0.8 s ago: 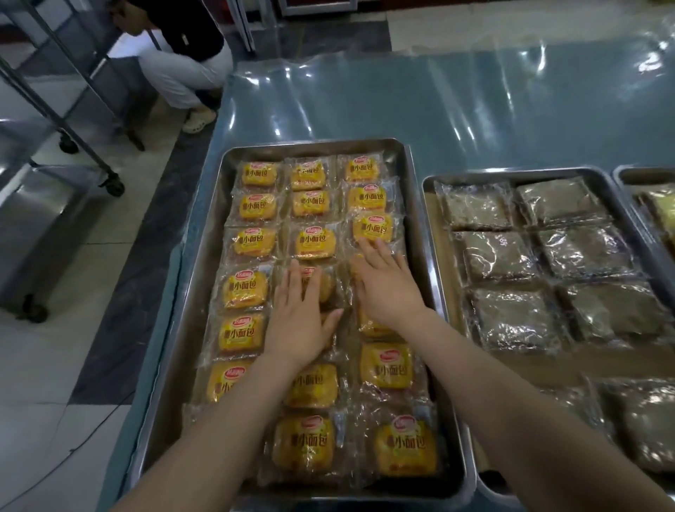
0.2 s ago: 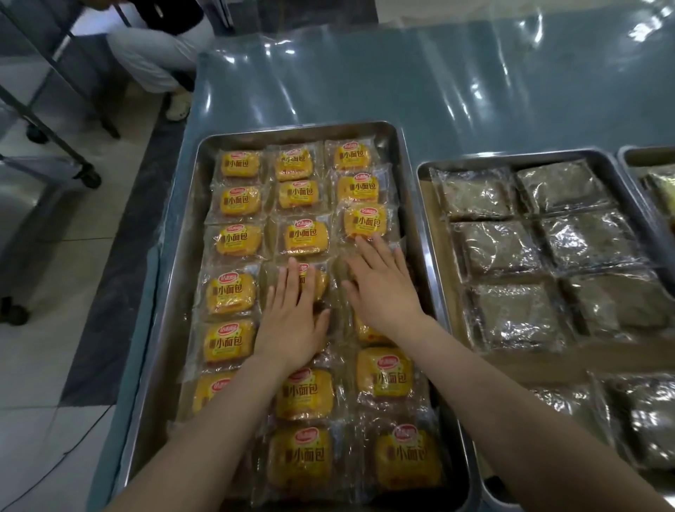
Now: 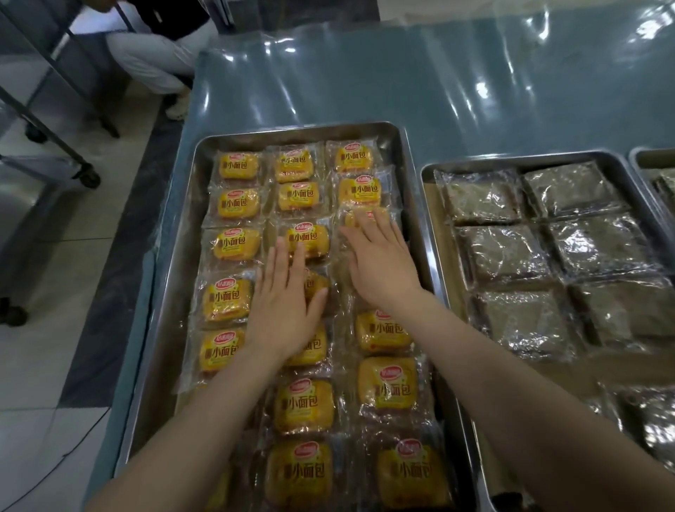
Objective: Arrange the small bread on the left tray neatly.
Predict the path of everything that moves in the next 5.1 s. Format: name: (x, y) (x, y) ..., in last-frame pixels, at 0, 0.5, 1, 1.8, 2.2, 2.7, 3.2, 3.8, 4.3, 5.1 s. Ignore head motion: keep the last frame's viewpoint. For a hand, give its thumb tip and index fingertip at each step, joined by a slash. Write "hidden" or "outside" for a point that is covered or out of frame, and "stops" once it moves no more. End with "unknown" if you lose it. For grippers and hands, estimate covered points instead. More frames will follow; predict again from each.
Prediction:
yellow wrapped small bread: (211, 486) (211, 486) (211, 486) (199, 473) (198, 476) stops
left hand: (324, 285)/(296, 239) (326, 269)/(309, 229) (257, 388)/(223, 338) (227, 461)/(204, 408) (221, 465)/(182, 414) (217, 473)/(179, 422) (321, 454)/(286, 392) (474, 511)/(456, 430) (598, 438)/(561, 356) (601, 428)/(558, 353)
right hand: (350, 248)/(341, 220) (350, 243)/(343, 215) (312, 319)/(310, 288) (214, 394)/(209, 350) (249, 427)/(208, 396) (221, 447)/(195, 396) (376, 441)/(361, 382) (584, 482)/(560, 427) (640, 399)/(630, 340) (651, 404)/(635, 345)

